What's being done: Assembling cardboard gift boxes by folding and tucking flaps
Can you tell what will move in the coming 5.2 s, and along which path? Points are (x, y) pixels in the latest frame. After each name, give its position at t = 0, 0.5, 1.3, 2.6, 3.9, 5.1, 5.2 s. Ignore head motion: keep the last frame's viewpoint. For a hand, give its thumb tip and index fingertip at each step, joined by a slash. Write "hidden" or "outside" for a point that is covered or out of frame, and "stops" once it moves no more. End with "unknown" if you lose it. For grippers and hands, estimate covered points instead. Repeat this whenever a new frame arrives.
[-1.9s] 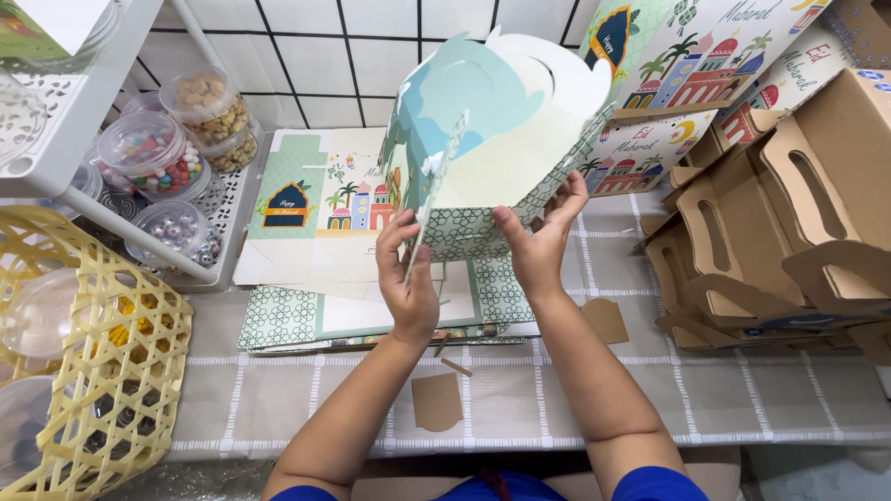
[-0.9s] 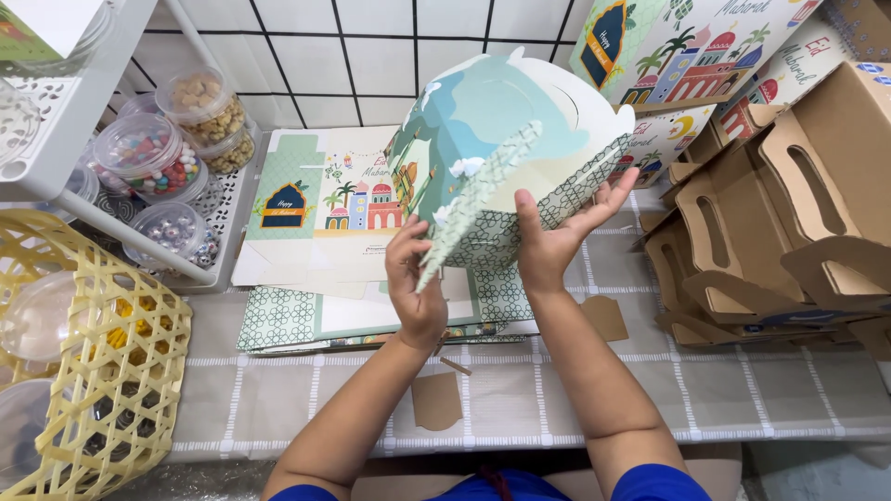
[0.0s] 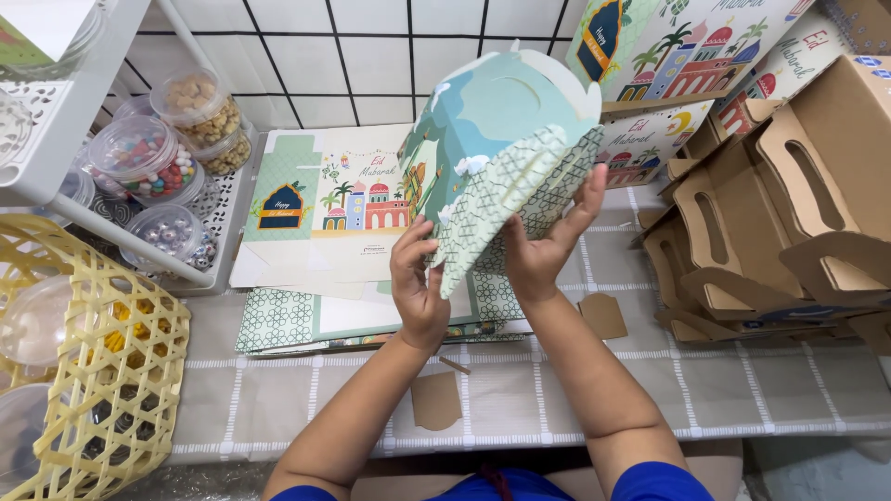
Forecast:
teal and green patterned gift box: (498, 167) (477, 168) (462, 168) (427, 170) (423, 171) (473, 170) (491, 176)
left hand: (437, 260)/(434, 244) (437, 245)/(397, 214) (433, 244)/(405, 202) (439, 234)/(339, 199) (435, 241)/(344, 209) (490, 273)/(399, 239) (491, 284)/(428, 245)
right hand: (507, 212)/(608, 175) (485, 214)/(568, 155) (468, 219)/(521, 151) (452, 232)/(475, 170) (453, 234)/(480, 168) (484, 242)/(492, 202) (489, 251)/(504, 206)

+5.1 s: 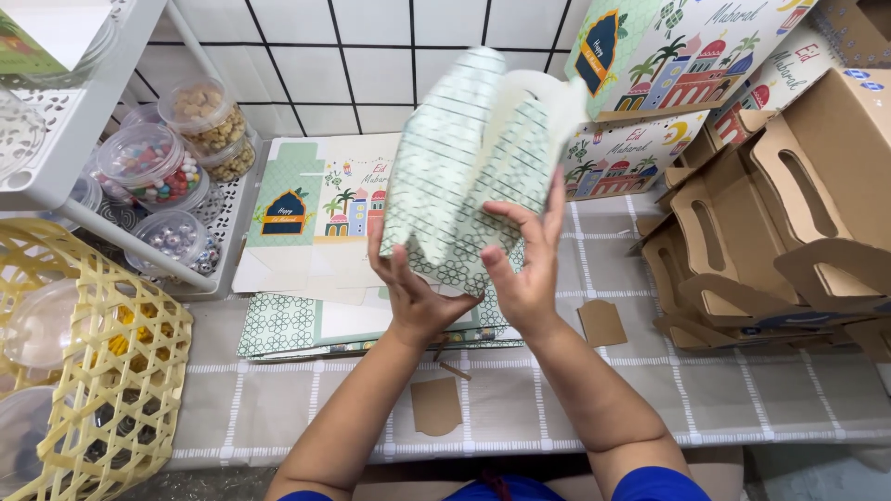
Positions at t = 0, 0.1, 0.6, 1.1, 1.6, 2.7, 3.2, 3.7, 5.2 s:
teal and green patterned gift box: (473, 178) (490, 184) (504, 193) (501, 193) (504, 194) (492, 192) (480, 182) (475, 161) (453, 179)
left hand: (490, 279)/(400, 245) (491, 290)/(428, 251) (492, 299)/(454, 261) (490, 299)/(463, 265) (490, 299)/(461, 266) (491, 298)/(434, 261) (486, 277)/(389, 245) (487, 279)/(415, 250) (482, 270)/(422, 205)
right hand: (483, 248)/(491, 210) (488, 257)/(503, 213) (517, 210)/(526, 215) (510, 214)/(525, 217) (486, 231)/(536, 212) (497, 225)/(520, 242) (486, 220)/(563, 156) (502, 228)/(547, 164) (523, 207)/(528, 171)

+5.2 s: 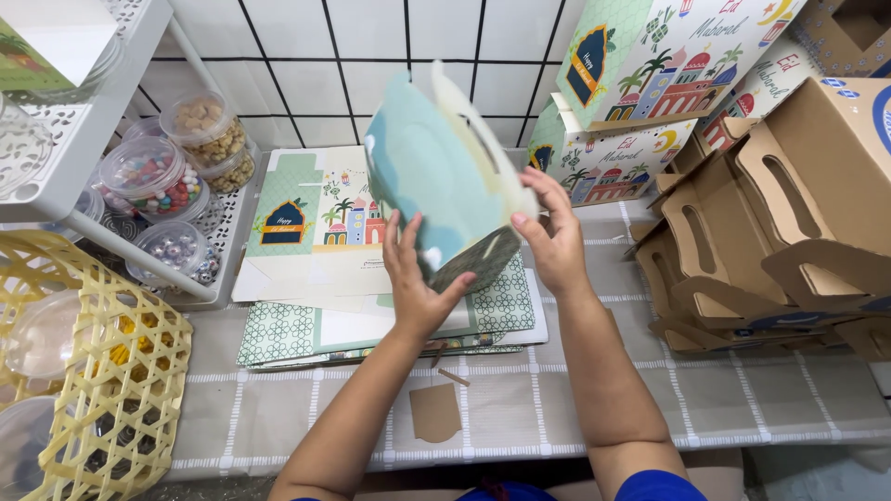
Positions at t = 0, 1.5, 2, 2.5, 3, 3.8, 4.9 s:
teal and green patterned gift box: (448, 188) (440, 224) (425, 216) (415, 212) (408, 204) (425, 190) (456, 214)
left hand: (478, 276)/(418, 213) (435, 277)/(381, 196) (451, 293)/(368, 205) (442, 283)/(356, 207) (440, 279)/(389, 222) (438, 269)/(409, 228) (423, 284)/(329, 222)
right hand: (517, 214)/(522, 179) (463, 264)/(499, 175) (445, 279)/(480, 198) (436, 279)/(462, 217) (433, 283)/(433, 248) (431, 322)/(443, 250) (519, 278)/(526, 269)

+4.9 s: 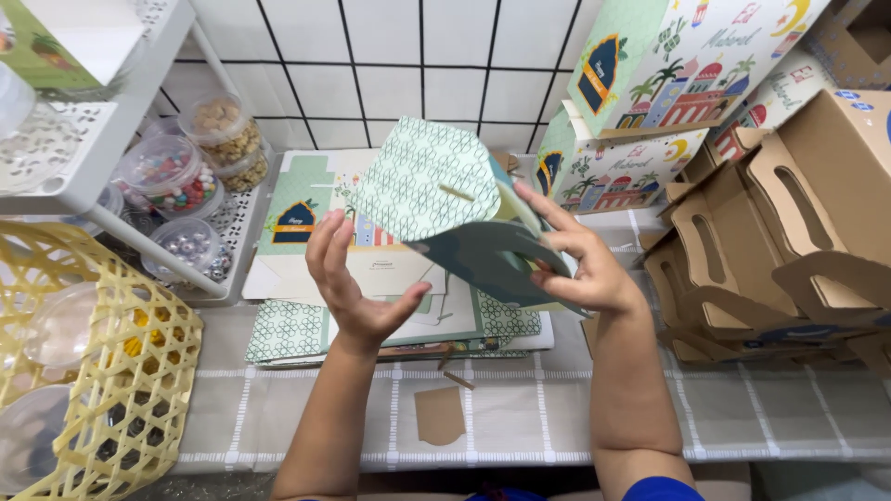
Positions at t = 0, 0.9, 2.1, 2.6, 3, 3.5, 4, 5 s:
teal and green patterned gift box: (466, 216) (462, 241) (515, 255) (515, 244) (512, 251) (516, 250) (507, 257) (496, 233)
left hand: (432, 284)/(342, 221) (444, 308)/(417, 168) (461, 258)/(449, 214) (463, 230)/(452, 194) (450, 217)/(452, 188) (452, 213)/(468, 187) (446, 224)/(448, 212) (416, 207)/(434, 181)
right hand: (527, 281)/(534, 272) (535, 268)/(530, 268) (546, 231)/(537, 220) (547, 220)/(540, 212) (543, 223)/(533, 215) (540, 231)/(533, 211) (531, 241)/(522, 215) (567, 190)/(568, 156)

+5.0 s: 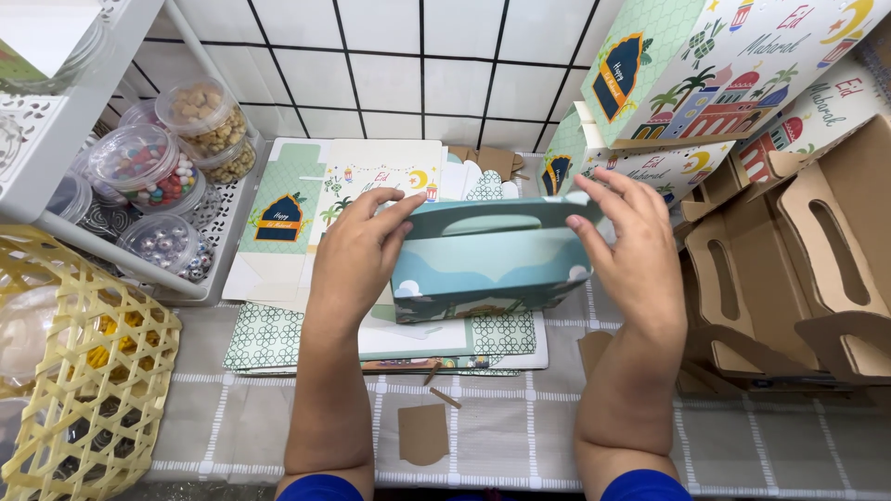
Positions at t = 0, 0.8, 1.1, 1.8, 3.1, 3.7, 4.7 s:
teal and green patterned gift box: (490, 260) (499, 274) (497, 274) (495, 273) (495, 273) (499, 272) (508, 284)
left hand: (404, 225)/(425, 198) (447, 235)/(442, 224) (442, 235)/(428, 232) (440, 232)/(421, 233) (435, 228)/(445, 212) (453, 253)/(442, 190) (440, 248)/(449, 241)
right hand: (572, 217)/(576, 178) (502, 239)/(504, 230) (499, 232)/(501, 226) (502, 226)/(503, 216) (502, 225)/(504, 218) (511, 227)/(507, 222) (532, 236)/(534, 256)

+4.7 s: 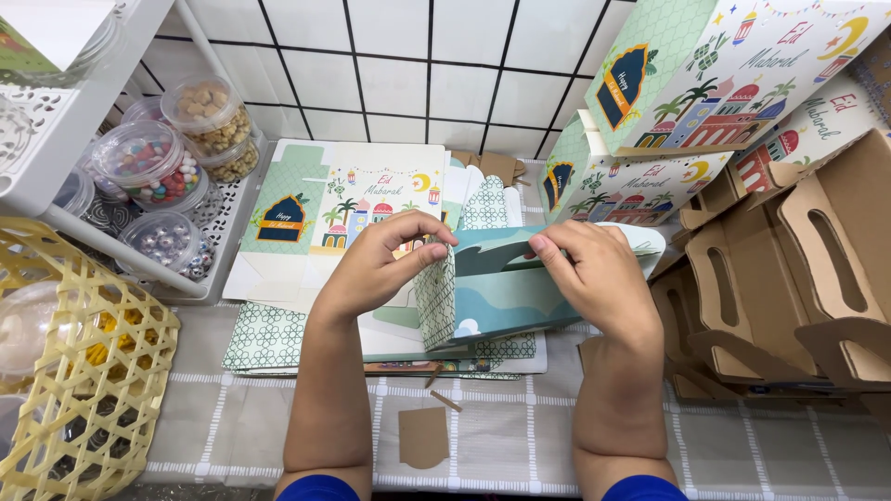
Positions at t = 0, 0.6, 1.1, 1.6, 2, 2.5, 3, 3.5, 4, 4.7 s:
left hand: (447, 248)/(455, 241) (449, 266)/(455, 251) (449, 272)/(457, 247) (420, 266)/(435, 241) (429, 261)/(441, 241) (459, 278)/(459, 268) (504, 279)/(513, 261) (503, 274)/(517, 260) stops
right hand: (537, 238)/(538, 258) (513, 247)/(511, 254) (448, 261)/(457, 254) (441, 262)/(451, 258) (445, 262)/(456, 259) (478, 270)/(483, 264) (520, 266)/(520, 263) (513, 275)/(514, 272) (497, 279)/(503, 276) (493, 281)/(507, 281)

